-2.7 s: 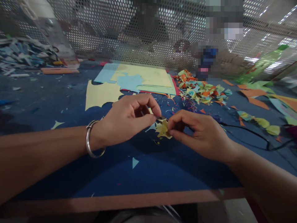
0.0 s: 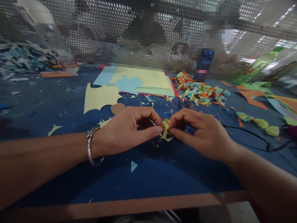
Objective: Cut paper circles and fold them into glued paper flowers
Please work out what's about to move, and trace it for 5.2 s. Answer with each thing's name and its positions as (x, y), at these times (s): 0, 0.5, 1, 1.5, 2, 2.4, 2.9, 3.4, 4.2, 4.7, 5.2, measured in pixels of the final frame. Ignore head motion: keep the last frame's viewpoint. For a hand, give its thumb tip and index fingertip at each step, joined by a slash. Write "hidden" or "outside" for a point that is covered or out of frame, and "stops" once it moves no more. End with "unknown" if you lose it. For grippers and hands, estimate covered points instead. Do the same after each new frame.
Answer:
left hand: (164, 130)/(160, 129) (162, 133)/(162, 130) (163, 135)/(162, 131) (156, 131)/(157, 134) (158, 130)/(157, 132) (161, 129)/(157, 130) (156, 129)/(158, 132) (156, 129)/(155, 134) (155, 125)/(157, 131) stops
right hand: (171, 129)/(170, 131) (171, 130)/(170, 131) (171, 131)/(170, 133) (169, 133)/(167, 135) (169, 131)/(166, 132) (170, 128)/(165, 129) (168, 128)/(162, 131) (168, 127)/(161, 132) (167, 126)/(163, 127) (167, 126)/(162, 122) (168, 125)/(162, 126)

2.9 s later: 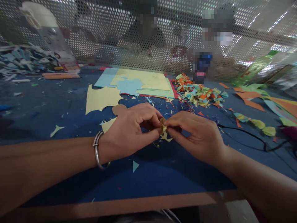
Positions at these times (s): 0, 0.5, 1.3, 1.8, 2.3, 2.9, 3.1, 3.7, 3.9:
right hand: (169, 129)/(163, 131) (169, 127)/(162, 132) (168, 126)/(163, 127) (168, 126)/(163, 123) (169, 126)/(162, 126) (167, 125)/(162, 131) stops

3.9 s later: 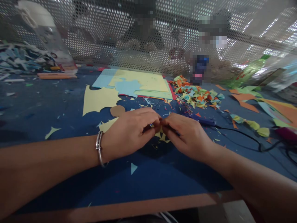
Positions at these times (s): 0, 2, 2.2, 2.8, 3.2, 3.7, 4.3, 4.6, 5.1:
yellow folded paper flower: (161, 125) (154, 115) (156, 117) (157, 119) (157, 119) (157, 120) (158, 120) (157, 119) (155, 111)
blue hot glue gun: (198, 118) hidden (202, 115) (205, 121) (207, 120) (207, 122) (208, 121) (206, 119) (200, 110)
left hand: (155, 127)/(156, 131) (153, 119)/(147, 117) (155, 121)/(148, 119) (156, 123)/(150, 122) (156, 123)/(150, 123) (156, 124)/(150, 123) (156, 123)/(150, 123) (157, 122)/(150, 122) (154, 115)/(148, 113)

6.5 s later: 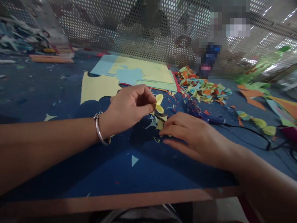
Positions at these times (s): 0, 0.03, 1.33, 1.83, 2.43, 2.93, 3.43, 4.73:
yellow folded paper flower: (159, 103) (159, 103) (165, 121) (165, 126) (167, 114) (170, 113) (169, 117) (167, 111)
thin yellow paper sliver: hidden hidden (171, 124) (170, 125) (175, 115) (171, 118) (170, 119) hidden
left hand: (156, 108)/(154, 105) (156, 109)/(154, 105) (161, 121)/(159, 118) (162, 125)/(161, 122) (161, 118)/(158, 113) (161, 117)/(160, 116) (160, 117)/(159, 117) (159, 114)/(156, 114)
right hand: (167, 141)/(161, 137) (167, 141)/(160, 137) (179, 127)/(172, 129) (178, 128)/(170, 131) (179, 117)/(177, 114) (174, 120)/(172, 123) (174, 122)/(173, 125) (177, 118)/(175, 118)

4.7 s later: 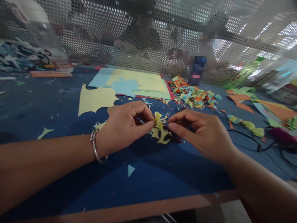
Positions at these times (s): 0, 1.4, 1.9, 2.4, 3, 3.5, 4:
yellow folded paper flower: (159, 120) (200, 78) (195, 89) stops
left hand: (153, 123)/(150, 123) (158, 125)/(148, 134) (166, 150)/(147, 149) (166, 178)/(151, 171) (162, 195)/(149, 191) (163, 198)/(153, 188) (163, 197)/(153, 188)
right hand: (169, 126)/(168, 126) (206, 84)/(206, 88) (207, 89)/(206, 90) (170, 120)/(172, 120) (159, 116)/(157, 115) (154, 110)/(151, 111) (151, 112)/(149, 110)

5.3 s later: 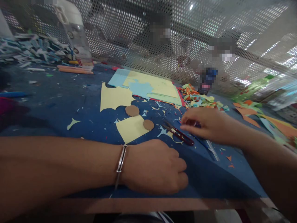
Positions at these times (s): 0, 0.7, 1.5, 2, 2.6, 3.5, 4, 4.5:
dark red thread snips: (179, 134) (181, 127) (172, 152) (172, 152) (172, 152) (178, 142) (181, 137) (189, 128)
yellow paper offcut with round cutouts: (170, 134) (170, 134) (170, 134) (207, 93) hidden hidden hidden hidden
left hand: (178, 184)/(170, 180) (180, 183)/(174, 183) (181, 202)/(171, 200) (178, 201)/(168, 198) (177, 206)/(169, 202) (186, 182)/(173, 173) (179, 197)/(170, 192) (176, 197)/(168, 193)
right hand: (182, 124)/(184, 125) (188, 134)/(186, 134) (183, 139)/(184, 143) (208, 96)/(209, 94) (171, 133)/(170, 132) (185, 147)/(184, 147) (191, 143)/(196, 144) (199, 129)/(202, 128)

